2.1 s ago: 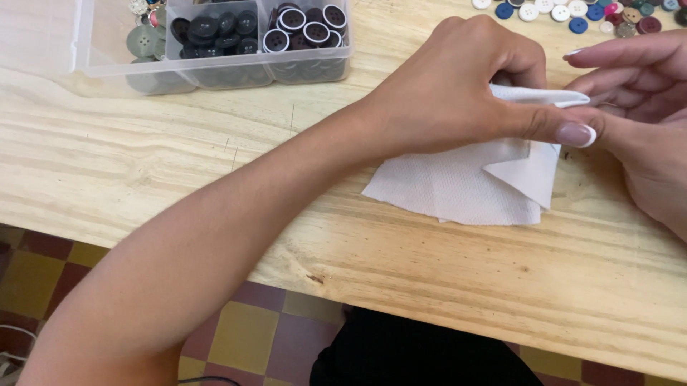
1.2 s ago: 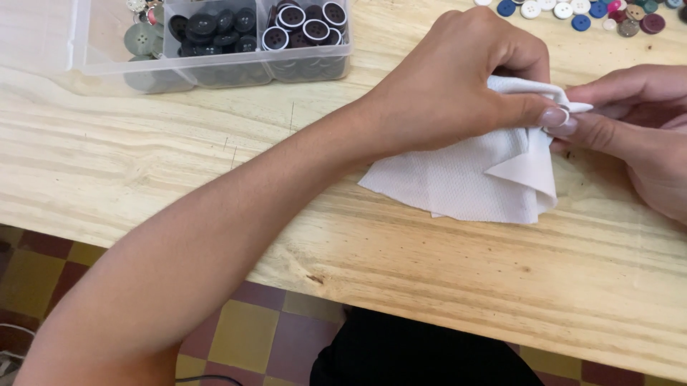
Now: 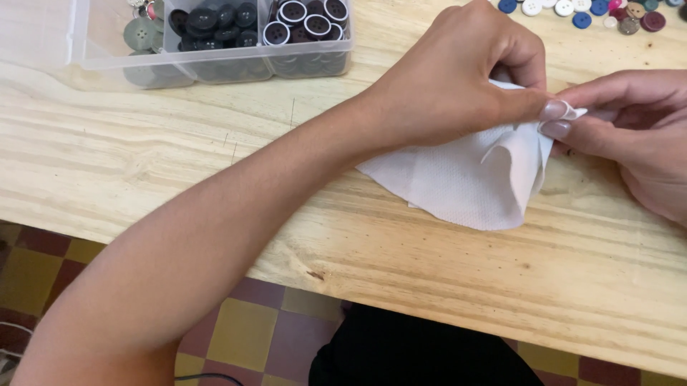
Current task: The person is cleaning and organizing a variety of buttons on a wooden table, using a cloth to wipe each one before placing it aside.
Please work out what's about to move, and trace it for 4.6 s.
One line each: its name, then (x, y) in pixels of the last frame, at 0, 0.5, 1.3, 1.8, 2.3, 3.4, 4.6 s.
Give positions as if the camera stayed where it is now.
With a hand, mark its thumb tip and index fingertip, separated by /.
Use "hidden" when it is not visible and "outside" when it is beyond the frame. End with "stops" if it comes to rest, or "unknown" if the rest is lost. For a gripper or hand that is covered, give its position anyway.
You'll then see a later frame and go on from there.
white cloth: (483, 169) (484, 166) (480, 161) (482, 161) (485, 159) (489, 157) (490, 137)
left hand: (566, 109)/(519, 117) (537, 108)/(523, 108) (543, 109)/(526, 96) (549, 112)/(533, 98) (547, 109)/(538, 97) (553, 103)/(536, 95) (535, 74)/(525, 79)
right hand: (550, 127)/(551, 106) (538, 128)/(572, 90) (536, 127)/(554, 101) (538, 136)/(570, 102) (543, 128)/(573, 92) (555, 120)/(564, 79) (623, 70)/(616, 66)

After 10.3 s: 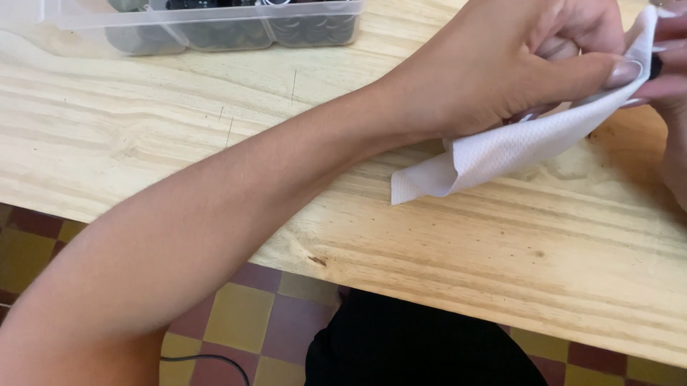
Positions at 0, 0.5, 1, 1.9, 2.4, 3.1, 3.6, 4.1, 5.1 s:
white cloth: (531, 139) (531, 141) (518, 141) (507, 135) (484, 150) (524, 157) (510, 136) (511, 130) (512, 127)
black button: (655, 65) (652, 75) (627, 79) (615, 79) (593, 107) (606, 95) (615, 86) (618, 83) (619, 69)
left hand: (636, 70)/(587, 91) (631, 76)/(594, 97) (615, 81)/(573, 97) (609, 76)/(575, 96) (581, 107)/(558, 118) (620, 114)/(596, 123) (617, 74)/(606, 88) (611, 70)/(598, 83) (611, 56)/(617, 77)

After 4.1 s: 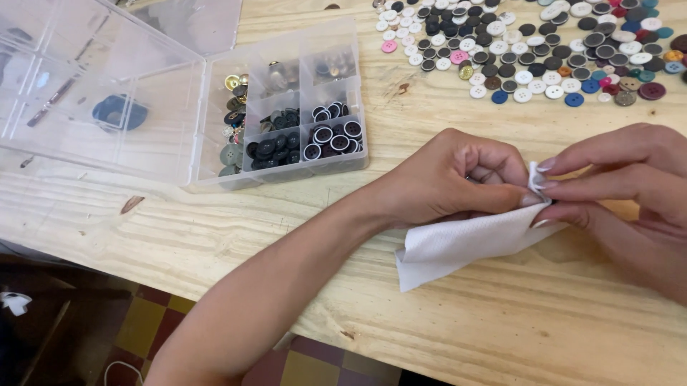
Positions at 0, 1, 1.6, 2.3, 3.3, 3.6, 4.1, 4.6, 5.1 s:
black button: (552, 200) (556, 186) (560, 183) (554, 181) (552, 179) (552, 181) (549, 180) (547, 180) (553, 178)
left hand: (531, 197)/(526, 205) (536, 183)/(555, 192) (536, 178)/(555, 192) (532, 175)/(551, 193) (532, 172)/(543, 194) (532, 176)/(544, 197) (530, 177)/(540, 197) (529, 178)/(547, 193) (531, 178)/(552, 185)
right hand: (541, 211)/(556, 191) (540, 203)/(574, 168) (539, 198)/(562, 160) (550, 181)/(552, 170) (557, 174)/(545, 161) (551, 181)/(557, 172) (545, 183)/(552, 173) stops

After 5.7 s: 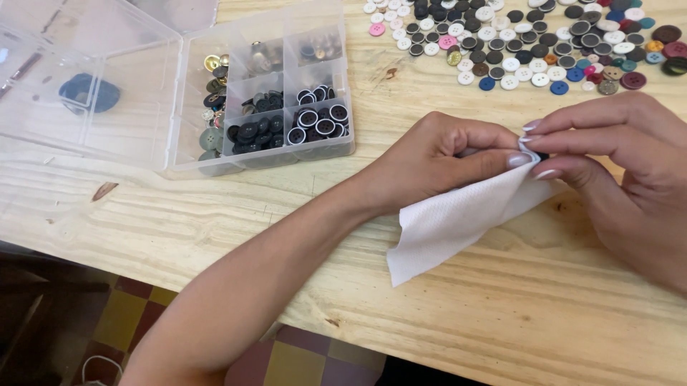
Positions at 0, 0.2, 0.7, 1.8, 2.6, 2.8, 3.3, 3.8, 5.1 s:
left hand: (519, 157)/(540, 165) (521, 155)/(541, 164) (520, 155)/(539, 168) (519, 154)/(533, 174) (522, 152)/(533, 172) (520, 157)/(531, 176) (519, 157)/(523, 180) (517, 161)/(521, 185) (518, 151)/(539, 161)
right hand: (539, 156)/(537, 139) (534, 162)/(554, 143) (530, 157)/(551, 145) (530, 156)/(533, 146) (522, 171)/(543, 136) (527, 163)/(548, 146) (536, 148)/(535, 142) (523, 161)/(542, 152) (538, 148)/(545, 143)

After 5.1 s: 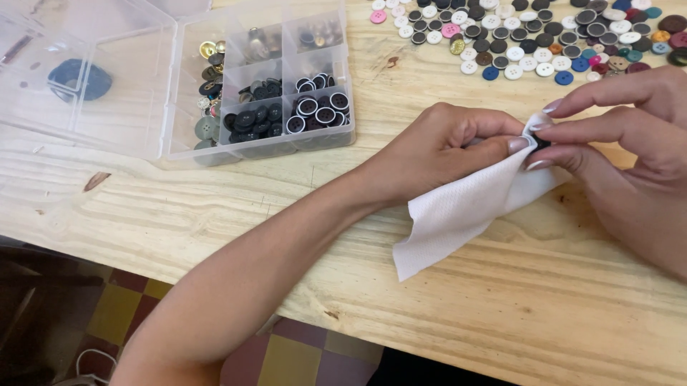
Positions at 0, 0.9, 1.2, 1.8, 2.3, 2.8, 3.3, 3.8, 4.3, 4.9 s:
right hand: (539, 139)/(547, 134) (535, 140)/(550, 131) (529, 155)/(549, 123) (527, 153)/(548, 133) (538, 138)/(557, 128) (523, 152)/(546, 130) (538, 136)/(547, 131) (537, 140)/(543, 130) (542, 138)/(543, 122) (526, 157)/(554, 120)

